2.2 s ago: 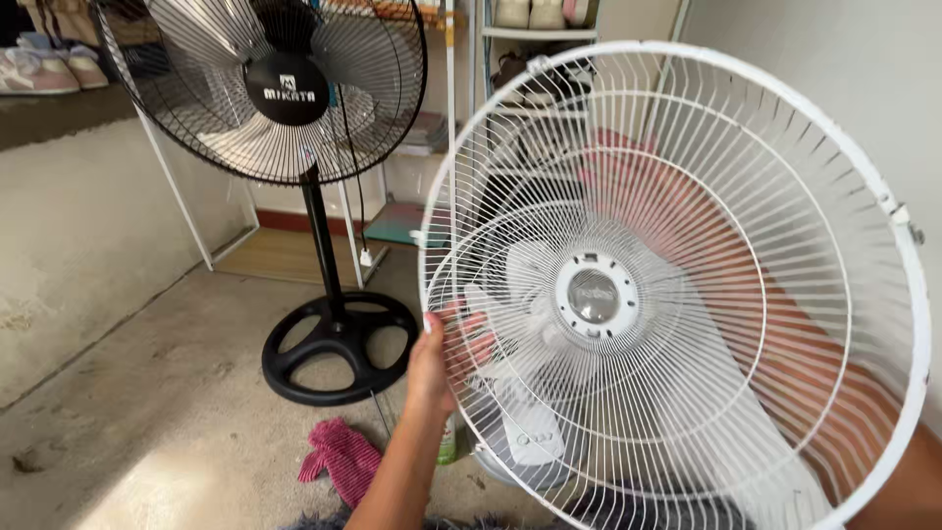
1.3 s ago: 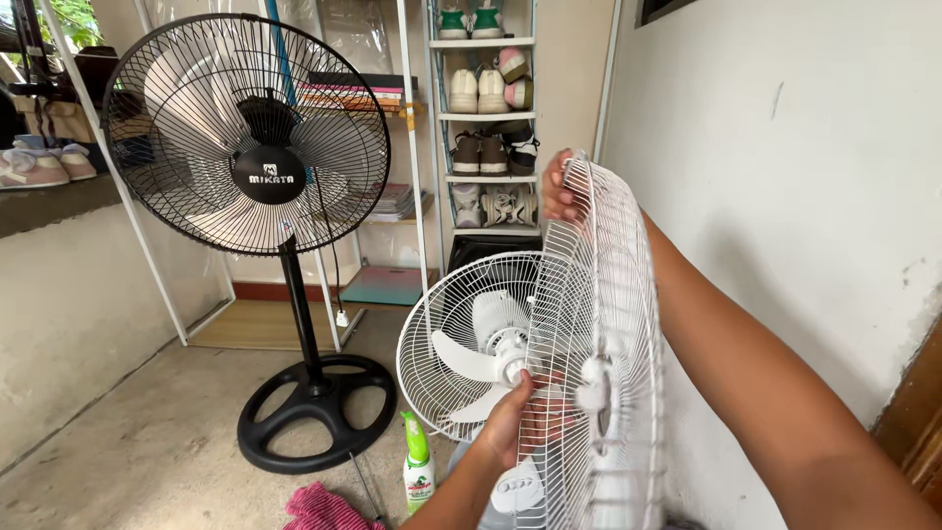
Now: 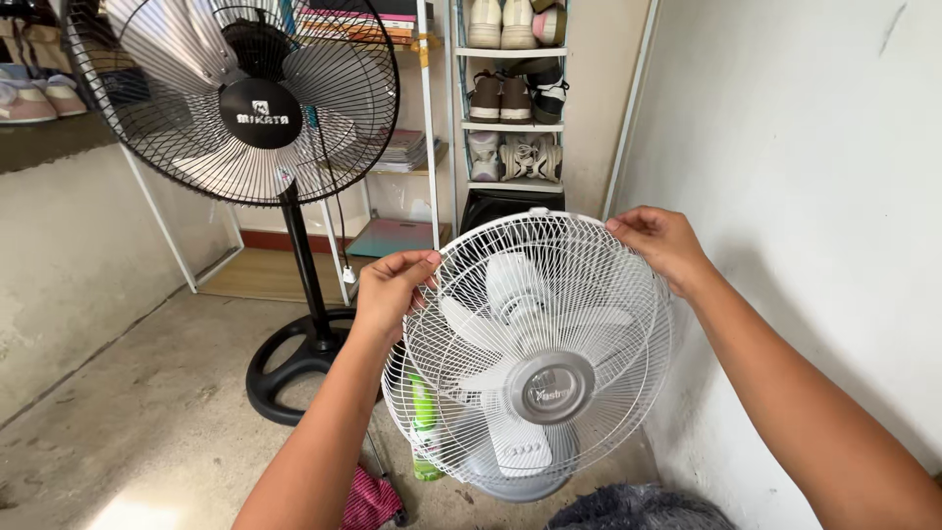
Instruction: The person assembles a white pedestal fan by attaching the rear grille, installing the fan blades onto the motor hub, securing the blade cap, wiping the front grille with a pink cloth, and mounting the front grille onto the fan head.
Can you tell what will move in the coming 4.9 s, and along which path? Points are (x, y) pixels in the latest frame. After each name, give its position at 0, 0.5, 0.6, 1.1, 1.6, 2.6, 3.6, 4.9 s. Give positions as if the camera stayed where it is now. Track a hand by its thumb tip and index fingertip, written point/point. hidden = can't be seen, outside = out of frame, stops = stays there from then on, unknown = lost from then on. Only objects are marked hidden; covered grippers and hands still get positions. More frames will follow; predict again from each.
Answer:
white front fan grille: (534, 358) (540, 351) (540, 351) (545, 349) (544, 348) (541, 333) (544, 315) (547, 307)
white fan with grey base: (518, 346) (518, 346) (518, 346) (518, 346) (518, 346) (518, 346) (533, 321) (542, 312)
left hand: (436, 258)/(438, 256) (441, 249)/(443, 248) (441, 250)/(445, 248) (446, 252)/(448, 253) (451, 253)/(452, 256) (450, 250)/(450, 258) (451, 250)/(437, 251) (561, 240)/(534, 197)
right hand: (608, 224)/(608, 227) (604, 220)/(609, 226) (604, 221)/(609, 227) (605, 222)/(612, 228) (607, 225)/(615, 229) (614, 230)/(628, 234) (677, 283)/(659, 282) (671, 275)/(665, 268)

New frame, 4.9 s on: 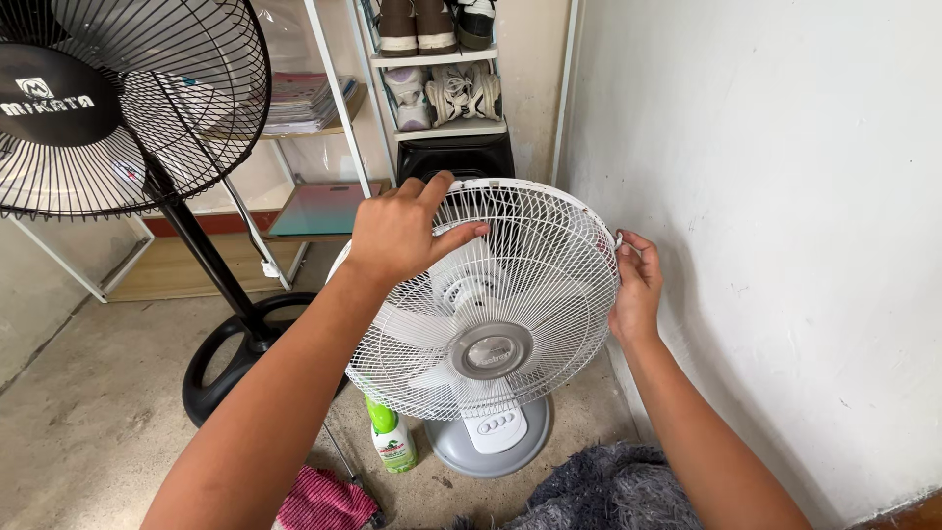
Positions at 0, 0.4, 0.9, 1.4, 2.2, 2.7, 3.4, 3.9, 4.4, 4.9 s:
white front fan grille: (483, 306) (480, 306) (476, 304) (478, 311) (483, 307) (487, 305) (489, 302) (494, 295) (486, 288) (479, 287)
white fan with grey base: (478, 312) (478, 313) (473, 311) (466, 320) (455, 327) (459, 323) (458, 324) (471, 317) (471, 309) (467, 308)
left hand: (484, 232)/(445, 175) (487, 224)/(444, 173) (488, 217)/(447, 170) (442, 218)/(426, 175) (308, 323)/(315, 302) (318, 302)/(316, 299) (325, 297)/(330, 310) (365, 413)/(371, 407) (405, 411)/(405, 408) (384, 402)/(404, 390)
right hand: (626, 243)/(619, 233) (589, 262)/(613, 235) (592, 257)/(611, 244) (577, 271)/(606, 233) (591, 272)/(613, 250) (596, 270)/(606, 272) (596, 266)/(608, 280) (595, 266)/(609, 280) (588, 267)/(597, 268) (584, 273)/(593, 264)

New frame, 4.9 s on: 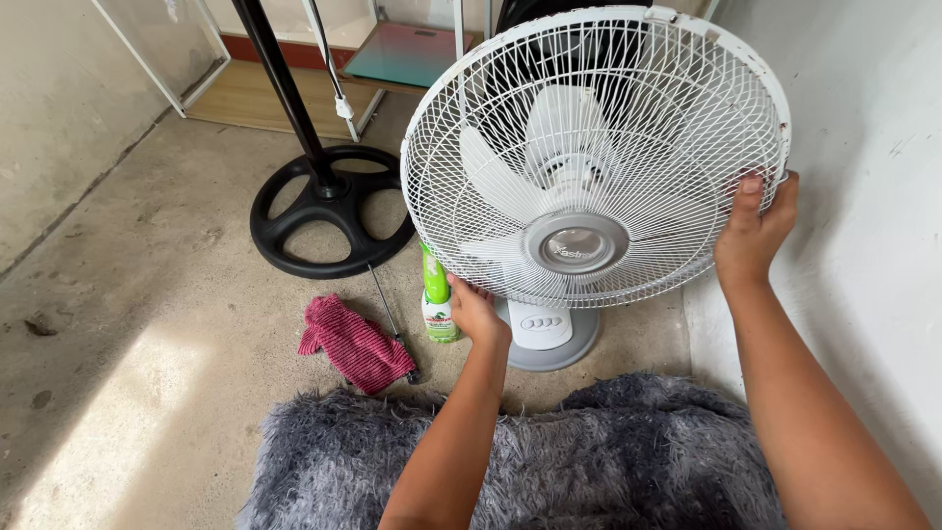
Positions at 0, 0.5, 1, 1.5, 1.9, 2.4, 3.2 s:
left hand: (448, 278)/(469, 271) (448, 274)/(467, 267) (448, 278)/(470, 265) (451, 278)/(462, 269) (508, 291)/(516, 294) (709, 76)/outside (678, 54)/(635, 20)
right hand: (750, 179)/(753, 173) (747, 175)/(756, 170) (741, 178)/(754, 179) (738, 171)/(761, 180) (739, 172)/(763, 170) (755, 171)/(770, 165) (668, 281)/(646, 267)

